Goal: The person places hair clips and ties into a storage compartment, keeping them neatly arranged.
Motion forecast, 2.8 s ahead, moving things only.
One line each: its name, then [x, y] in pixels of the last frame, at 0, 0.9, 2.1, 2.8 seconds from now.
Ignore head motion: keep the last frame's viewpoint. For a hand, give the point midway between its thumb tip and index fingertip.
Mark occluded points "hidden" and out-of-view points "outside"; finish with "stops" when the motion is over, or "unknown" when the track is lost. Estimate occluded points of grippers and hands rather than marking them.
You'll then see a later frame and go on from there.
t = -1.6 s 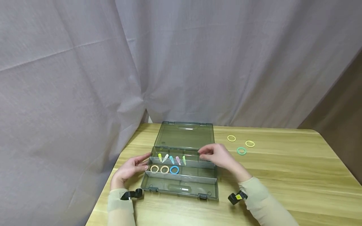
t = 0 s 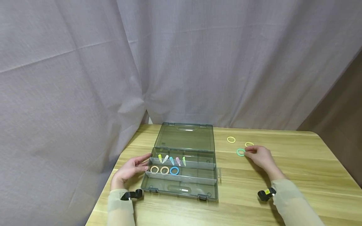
mint green hair tie: [242, 153] [241, 154] [233, 154] hidden
right hand: [249, 151] [249, 151] [240, 149] unknown

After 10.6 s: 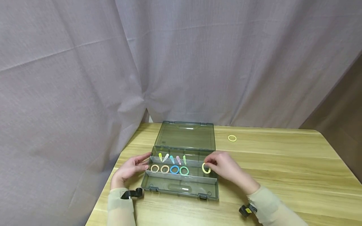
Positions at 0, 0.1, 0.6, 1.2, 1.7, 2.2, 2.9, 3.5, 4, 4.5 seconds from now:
yellow hair tie: [206, 168] [205, 168] [200, 171] [195, 171] stops
right hand: [210, 163] [209, 164] [203, 166] [198, 167] [198, 167] [201, 167] [213, 159] [240, 144] [242, 139] [239, 136]

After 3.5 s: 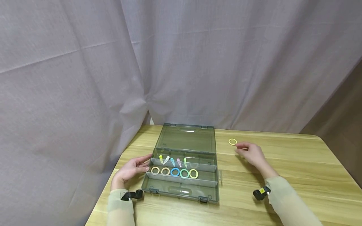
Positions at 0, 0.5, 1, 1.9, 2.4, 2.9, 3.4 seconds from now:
yellow hair tie: [232, 142] [232, 142] [233, 142] [233, 144] [225, 149] [210, 170] [204, 175]
right hand: [241, 147] [243, 143] [240, 139] [240, 141] [232, 145] [213, 165] [208, 172]

